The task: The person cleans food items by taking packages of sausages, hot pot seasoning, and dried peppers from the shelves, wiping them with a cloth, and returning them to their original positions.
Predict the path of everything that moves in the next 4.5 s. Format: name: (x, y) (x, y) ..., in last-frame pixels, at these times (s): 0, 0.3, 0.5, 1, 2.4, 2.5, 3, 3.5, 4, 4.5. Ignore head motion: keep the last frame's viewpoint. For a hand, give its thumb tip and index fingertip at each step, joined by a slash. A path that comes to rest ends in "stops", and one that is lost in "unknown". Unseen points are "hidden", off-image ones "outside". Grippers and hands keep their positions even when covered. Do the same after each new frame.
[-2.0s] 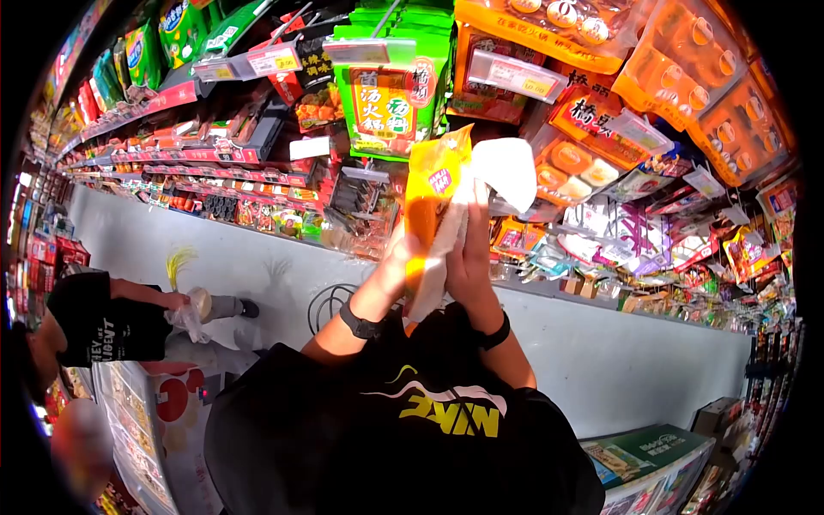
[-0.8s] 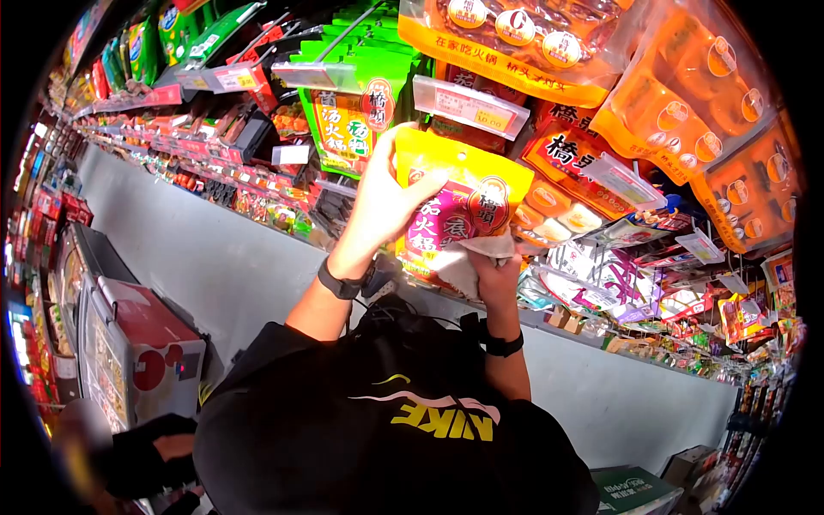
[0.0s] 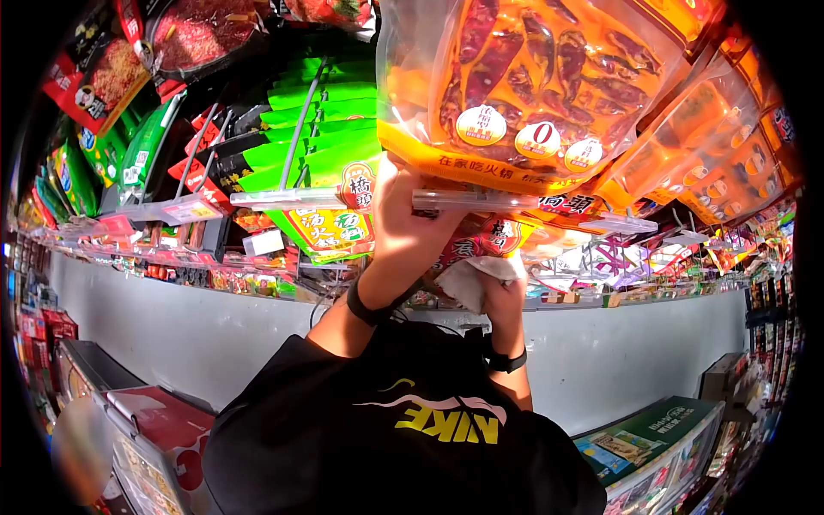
yellow and magenta tomato hot pot seasoning packet: (474, 236) (470, 239) (476, 235) (465, 248) (458, 260) (458, 260) (459, 259) (460, 256) (470, 244) (467, 244)
white cleaning cloth: (474, 278) (465, 269) (467, 267) (477, 276) (483, 281) (484, 281) (484, 280) (483, 278) (488, 276) (489, 269)
left hand: (466, 198)/(447, 175) (467, 190)/(449, 151) (471, 192)/(452, 147) (465, 198)/(461, 175) (459, 209)/(453, 184) (459, 207)/(453, 180) (450, 198)/(452, 181) (457, 203)/(460, 179) (456, 204)/(465, 192) (449, 204)/(458, 187)
right hand: (474, 262)/(482, 236) (468, 253)/(476, 231) (467, 252)/(476, 229) (463, 257)/(476, 231) (473, 266)/(483, 234) (473, 267)/(483, 235) (473, 266)/(481, 232) (477, 262)/(483, 227) (481, 264)/(488, 225) (487, 258)/(493, 218)

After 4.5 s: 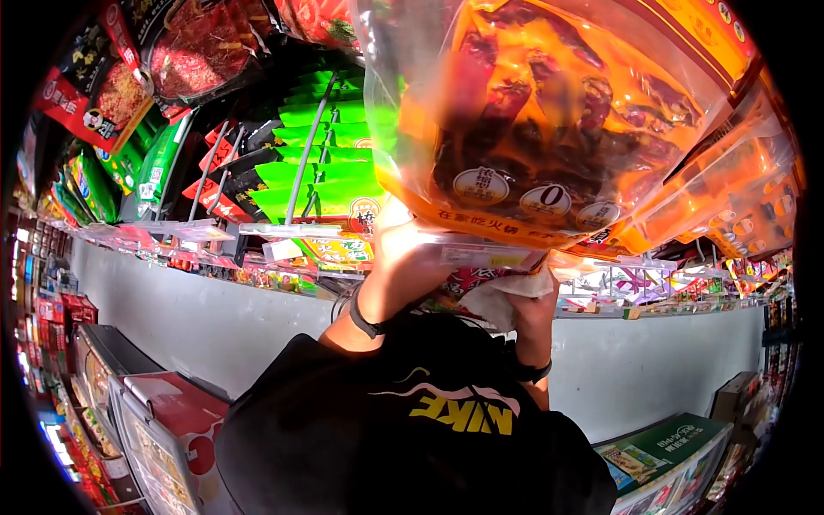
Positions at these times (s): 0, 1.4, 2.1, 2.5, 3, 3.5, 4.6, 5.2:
yellow and magenta tomato hot pot seasoning packet: (478, 274) (463, 255) (461, 243) (460, 242) (482, 257) (468, 200) stops
white cleaning cloth: (501, 296) (498, 275) (511, 281) (509, 294) (519, 317) (554, 361) (583, 355) (591, 366)
orange four-cube hot pot seasoning pack: (577, 246) (577, 246) (577, 246) (577, 246) (577, 246) (577, 246) (574, 255) (584, 305)
left hand: (460, 234)/(469, 219) (456, 208)/(460, 199) (469, 247)/(471, 219) (477, 288)/(489, 257) (507, 253)/(497, 220) (518, 215)/(506, 185) (569, 287)/(560, 268) (560, 335)/(564, 309)
right hand: (500, 285)/(509, 243) (495, 265)/(505, 235) (511, 273)/(520, 269) (501, 286)/(518, 281) (518, 303)/(529, 298) (561, 352)/(568, 344) (598, 339)/(600, 328) (613, 345)/(613, 335)

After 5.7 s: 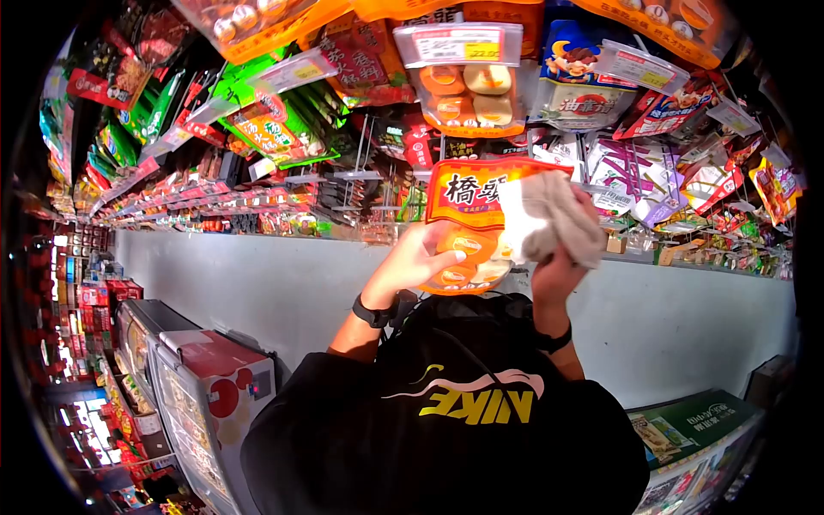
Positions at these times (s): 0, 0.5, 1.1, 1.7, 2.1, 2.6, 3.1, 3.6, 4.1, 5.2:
white cleaning cloth: (554, 219) (438, 223) (395, 248) (428, 283) (467, 254) (467, 257) (371, 301) (378, 247) (449, 252) (351, 303)
orange four-cube hot pot seasoning pack: (482, 224) (403, 261) (398, 284) (361, 264) (335, 250) (325, 252) (359, 239) (362, 258) (367, 235) (335, 260)
left hand: (465, 253)/(468, 229) (406, 288)/(412, 250) (396, 313)/(411, 288) (356, 289)/(348, 240) (335, 278)/(327, 236) (319, 318)/(349, 247) (321, 277)/(366, 247) (337, 275)/(369, 245) (306, 264)/(336, 218) (309, 281)/(356, 241)
right hand: (558, 223)/(564, 195) (408, 254)/(423, 216) (396, 270)/(392, 243) (408, 290)/(421, 263) (459, 258)/(461, 231) (461, 258)/(444, 243) (359, 310)/(353, 283) (372, 281)/(369, 244) (443, 257)/(453, 226) (356, 319)/(340, 290)

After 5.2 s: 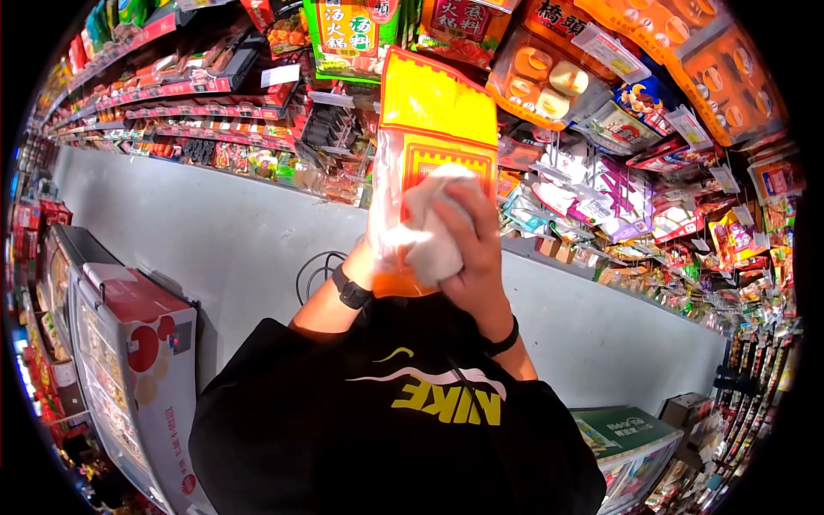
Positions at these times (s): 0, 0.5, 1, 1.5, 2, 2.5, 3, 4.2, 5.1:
white cleaning cloth: (438, 225) (447, 223) (478, 183) (466, 158) (439, 194) (455, 210) (450, 220) (586, 209) (611, 158)
orange four-cube hot pot seasoning pack: (433, 174) (436, 187) (436, 201) (426, 221) (432, 216) (410, 200) (417, 196) (558, 176) (583, 146)
left hand: (397, 189)/(449, 164) (388, 169)/(452, 166) (412, 209)/(436, 168) (393, 213)/(438, 180) (405, 220)/(437, 191) (354, 200)/(426, 174) (368, 196)/(431, 171) (552, 201)/(537, 135) (577, 103)/(571, 89)
right hand: (429, 247)/(437, 207) (430, 259)/(438, 211) (446, 230)/(449, 187) (432, 222)/(427, 187) (433, 236)/(431, 188) (436, 253)/(450, 213) (433, 267)/(451, 225) (552, 208)/(556, 177) (597, 137)/(589, 123)

